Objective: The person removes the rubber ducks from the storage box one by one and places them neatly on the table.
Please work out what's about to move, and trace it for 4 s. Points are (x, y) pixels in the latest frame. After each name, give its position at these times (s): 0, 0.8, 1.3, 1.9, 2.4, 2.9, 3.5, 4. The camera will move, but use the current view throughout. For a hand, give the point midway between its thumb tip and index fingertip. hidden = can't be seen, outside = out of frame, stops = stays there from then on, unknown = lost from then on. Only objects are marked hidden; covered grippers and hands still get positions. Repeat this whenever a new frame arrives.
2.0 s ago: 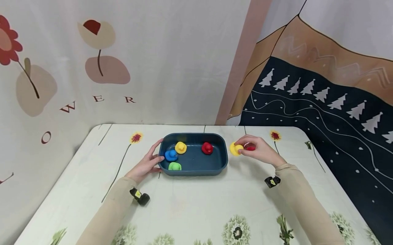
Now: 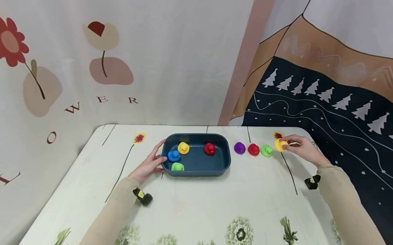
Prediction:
right hand: (277, 144) (275, 149) (275, 149) (277, 145) (269, 140) (259, 141) (246, 145) (232, 145)

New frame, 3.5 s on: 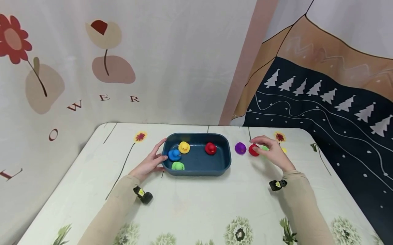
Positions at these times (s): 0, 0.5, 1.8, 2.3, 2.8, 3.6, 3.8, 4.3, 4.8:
red rubber duck: (211, 148) (211, 148) (211, 148) (211, 148) (208, 149) (202, 150) (201, 150) (197, 144) (200, 141)
right hand: (247, 145) (233, 145) (208, 140) (203, 139) (200, 144) (195, 149) (195, 148) (192, 142) (195, 139)

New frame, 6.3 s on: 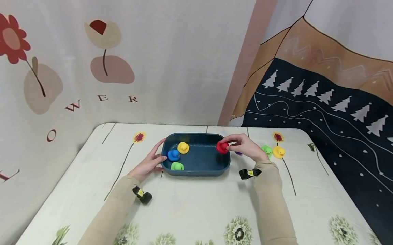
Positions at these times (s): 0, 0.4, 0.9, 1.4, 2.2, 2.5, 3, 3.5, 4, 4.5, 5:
red rubber duck: (222, 147) (230, 149) (238, 151) (241, 156) (243, 161) stops
right hand: (219, 145) (226, 146) (235, 149) (238, 154) (240, 159) (239, 160) (239, 158) (236, 154) (226, 150) (217, 144) (207, 143)

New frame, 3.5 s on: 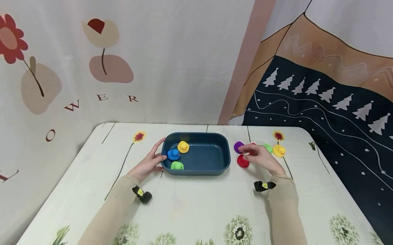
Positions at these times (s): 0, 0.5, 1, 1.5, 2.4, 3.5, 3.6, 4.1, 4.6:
right hand: (236, 153) (226, 149) (217, 144) (207, 142) (193, 140) (179, 144) (178, 145) (178, 149) (177, 149)

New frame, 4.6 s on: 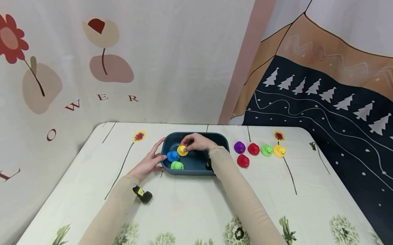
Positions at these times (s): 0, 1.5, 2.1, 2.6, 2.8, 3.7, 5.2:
yellow rubber duck: (182, 150) (192, 140) (204, 141) (213, 142) (218, 143) (236, 146) (259, 160)
right hand: (177, 149) (188, 138) (201, 140) (210, 141) (215, 142) (233, 144) (256, 159)

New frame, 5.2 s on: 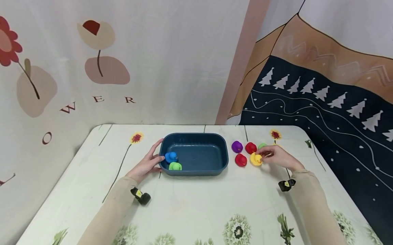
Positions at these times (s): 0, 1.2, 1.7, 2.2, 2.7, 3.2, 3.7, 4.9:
right hand: (254, 158) (254, 157) (249, 155) (236, 152) (222, 150) (209, 146) (193, 144) (176, 143)

